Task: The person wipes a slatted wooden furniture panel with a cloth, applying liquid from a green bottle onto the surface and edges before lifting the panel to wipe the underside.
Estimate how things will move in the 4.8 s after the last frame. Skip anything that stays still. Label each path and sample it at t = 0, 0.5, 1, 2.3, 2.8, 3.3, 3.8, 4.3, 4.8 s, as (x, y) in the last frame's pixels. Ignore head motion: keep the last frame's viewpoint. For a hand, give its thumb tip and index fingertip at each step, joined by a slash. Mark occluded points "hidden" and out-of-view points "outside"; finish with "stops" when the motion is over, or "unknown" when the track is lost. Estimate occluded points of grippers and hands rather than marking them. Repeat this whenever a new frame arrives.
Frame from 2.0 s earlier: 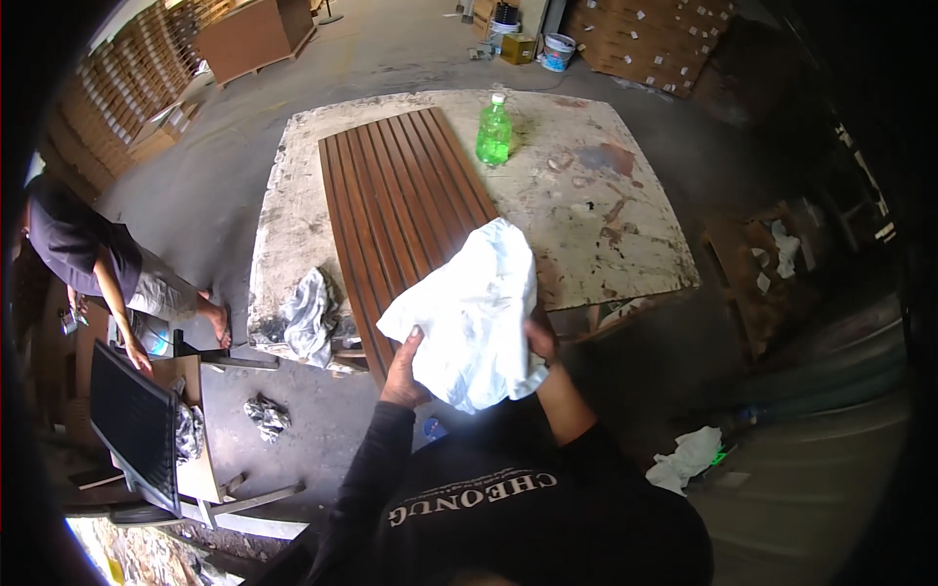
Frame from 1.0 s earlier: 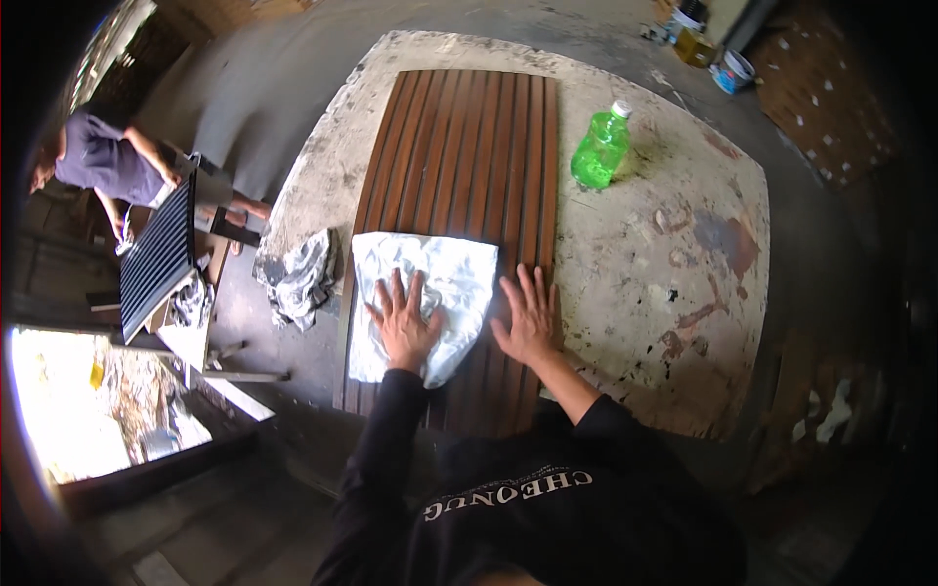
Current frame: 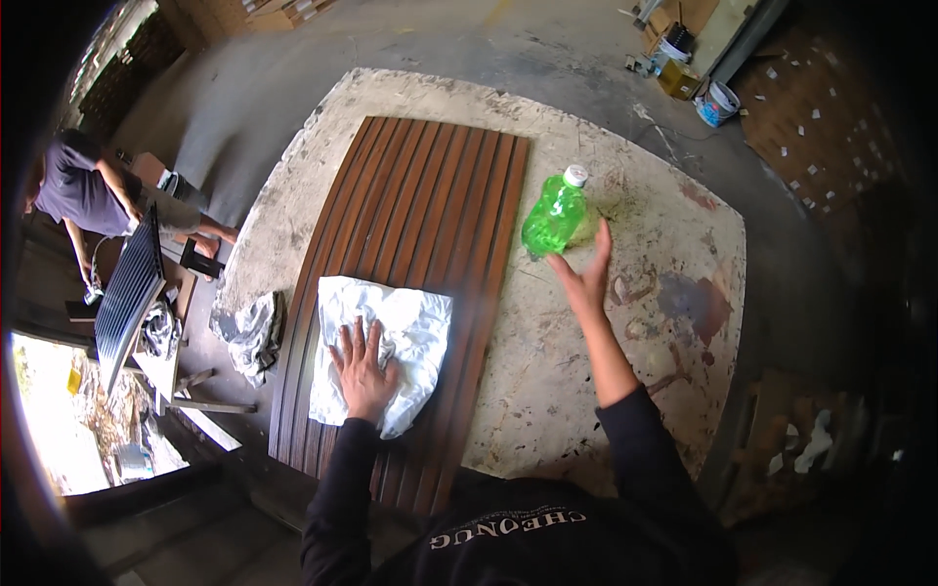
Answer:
white wiping cloth: (378, 349) (427, 403) (407, 400) (451, 306) (461, 349) (469, 342) (386, 301) (470, 285) (429, 337)
green plastic bottle: (554, 215) (557, 211) (581, 259) (617, 343) (530, 396) (550, 380) (573, 301) (643, 271) (644, 264)
left hand: (389, 364)/(375, 324) (441, 426)/(419, 384) (367, 462)/(347, 466) (420, 292)/(441, 284) (425, 339)/(458, 323) (435, 319)/(468, 306) (357, 344)/(389, 325) (495, 313)/(496, 272) (430, 376)/(446, 337)
right hand: (550, 254)/(603, 223) (542, 221)/(584, 194) (565, 263)/(605, 235) (602, 347)/(628, 334) (530, 401)/(542, 361) (556, 386)/(564, 351) (563, 323)/(576, 287) (622, 284)/(632, 282) (614, 286)/(633, 271)

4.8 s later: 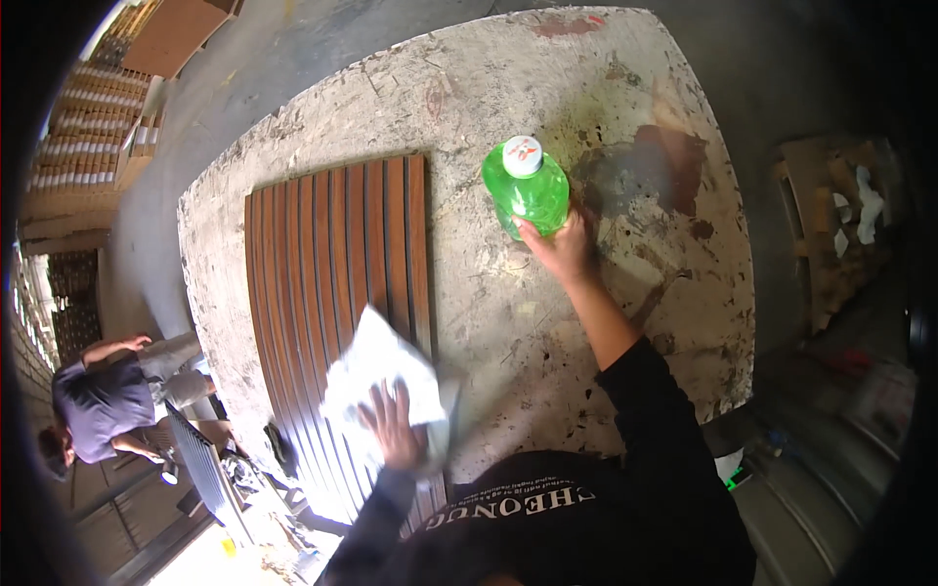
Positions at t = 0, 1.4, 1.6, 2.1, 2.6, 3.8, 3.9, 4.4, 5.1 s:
white wiping cloth: (384, 388) (385, 289) (386, 386) (374, 169) (396, 488) (375, 372) (355, 304) (360, 321) (364, 304)
green plastic bottle: (526, 188) (525, 189) (518, 189) (521, 198) (533, 160) (531, 193) stops
left hand: (410, 417)/(396, 380) (428, 313)/(401, 272) (431, 415)/(404, 390) (418, 166)/(390, 135) (429, 478)/(396, 471) (406, 377)/(369, 358) (383, 306)/(349, 285) (384, 335)/(358, 304) (392, 322)/(365, 286)
right hand: (514, 230)/(531, 188) (509, 218)/(531, 187) (502, 220)/(526, 184) (513, 218)/(533, 189) (528, 171)/(548, 157) (423, 252)/(424, 203) (425, 260)/(423, 210) (422, 261)/(425, 202) (433, 258)/(435, 199)

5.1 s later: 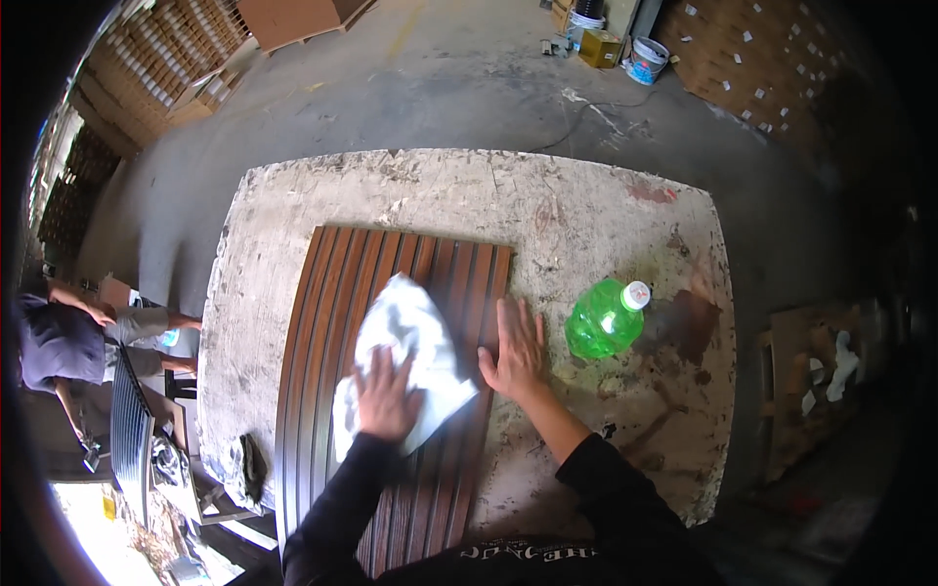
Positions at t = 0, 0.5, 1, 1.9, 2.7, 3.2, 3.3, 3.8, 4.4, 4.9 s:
slatted brown wooden panel: (381, 393) (381, 393) (381, 393) (381, 393) (381, 393) (381, 393) (381, 393) (391, 473) (379, 484) (371, 479)
white wiping cloth: (400, 366) (446, 280) (347, 278) (346, 550) (301, 391) (321, 500) (320, 472) (312, 532) (302, 537) (385, 569)
left hand: (420, 392)/(409, 350) (474, 296)/(456, 255) (361, 282)/(339, 252) (367, 559)/(334, 546) (317, 391)/(286, 376) (342, 499)/(306, 485) (339, 467)/(306, 450) (322, 528)/(295, 517) (279, 537)/(285, 530) (369, 562)/(367, 556)
right hand: (484, 349)/(508, 299) (483, 353)/(504, 305) (481, 350)/(502, 299) (478, 343)/(496, 295) (486, 336)/(502, 290) (498, 329)/(515, 288) (474, 377)/(492, 332) (489, 455)/(505, 423) (478, 467)/(491, 436) (460, 477)/(443, 452)

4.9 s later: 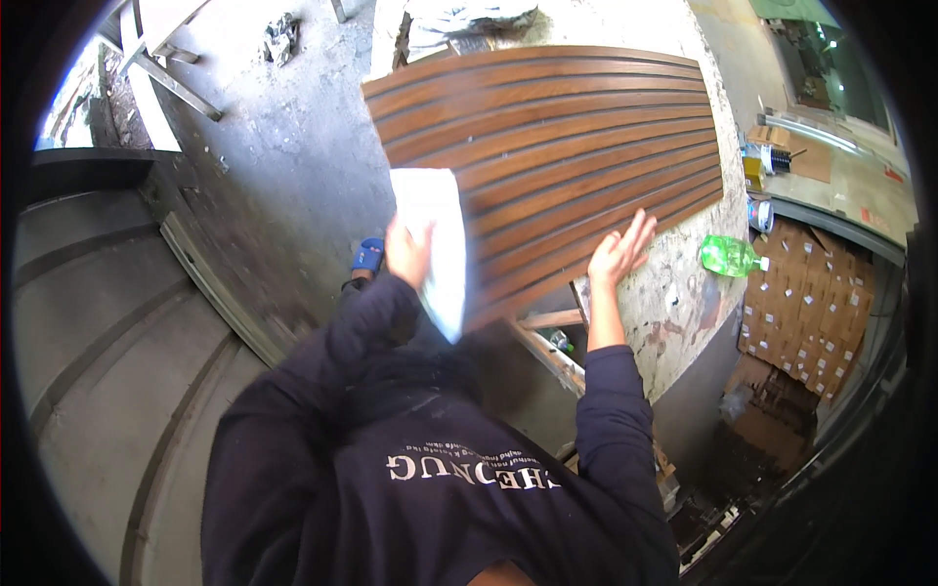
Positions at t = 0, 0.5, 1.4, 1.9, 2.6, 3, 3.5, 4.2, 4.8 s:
slatted brown wooden panel: (557, 161) (555, 149) (551, 133) (544, 119) (568, 62) (636, 190) (627, 197) (637, 185) (647, 167)
white wiping cloth: (432, 242) (418, 221) (424, 196) (294, 122) (317, 83) (438, 157) (431, 159) (391, 103) hidden
left hand: (428, 218)/(424, 210) (404, 197)/(405, 193) (419, 247)/(432, 209) (327, 168)/(315, 147) (379, 103)/(375, 96) (412, 239)/(409, 201) (431, 249)/(424, 195) (360, 191)/(346, 136) unknown
right hand: (618, 234)/(643, 211) (602, 223)/(615, 195) (601, 222)/(640, 207) (608, 229)/(638, 216) (583, 222)/(625, 206) (744, 300)/(803, 267) (762, 293)/(808, 249) (746, 278)/(801, 259) (782, 225)/(811, 210)

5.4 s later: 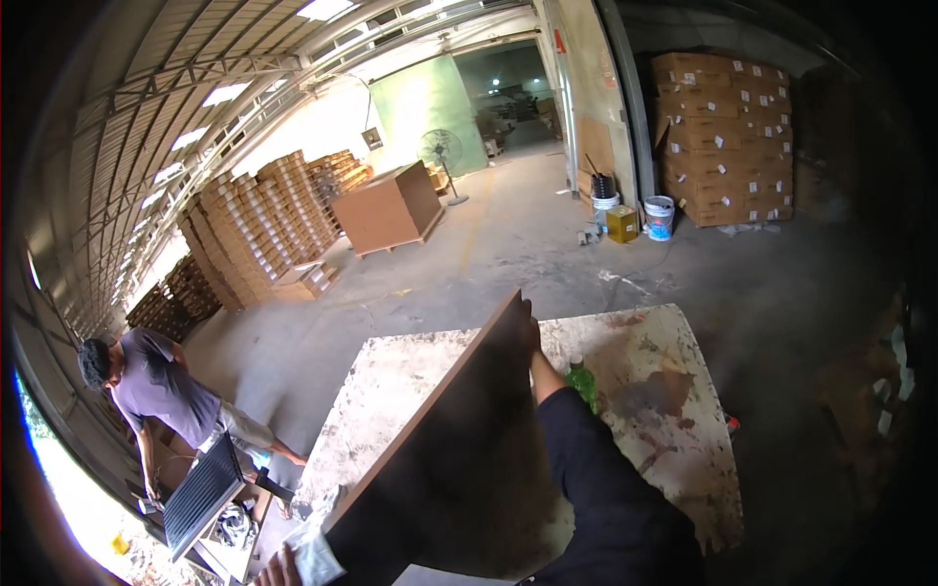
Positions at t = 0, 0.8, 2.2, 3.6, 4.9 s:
slatted brown wooden panel: (454, 461) (458, 458) (384, 531) (395, 551) (295, 443)
white wiping cloth: (311, 549) (455, 334) outside outside (116, 473)
left hand: (299, 580)/(286, 546) (438, 358)/(446, 323) outside outside (151, 490)/(138, 466)
right hand: (523, 301)/(507, 314) (486, 306)/(473, 320) (361, 444)/(363, 429) (359, 457)/(372, 440) (482, 278)/(488, 259)

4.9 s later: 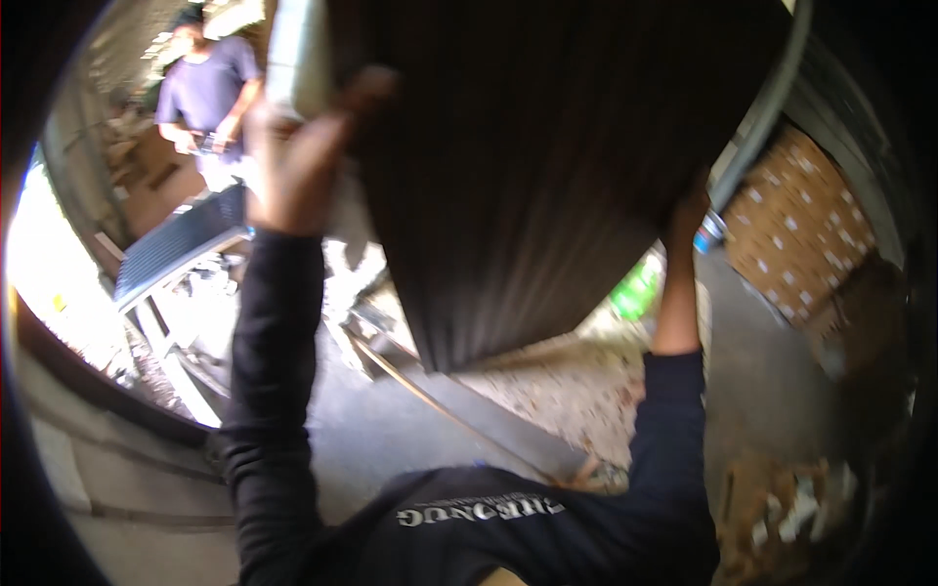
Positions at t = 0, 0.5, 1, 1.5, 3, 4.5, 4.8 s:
slatted brown wooden panel: (528, 176) (594, 102) (576, 74) (455, 287) (605, 260) (673, 343) (622, 308)
white wiping cloth: (298, 66) (432, 48) (453, 243) outside (449, 384) (523, 274) (498, 285)
left hand: (363, 111)/(360, 74) (487, 91)/(470, 78) (491, 307)/(487, 240) outside (453, 361)/(446, 342) (516, 250)/(514, 247) (466, 251)/(486, 249)
right hand: (694, 170)/(686, 162) (729, 12)/outside outside outside unknown

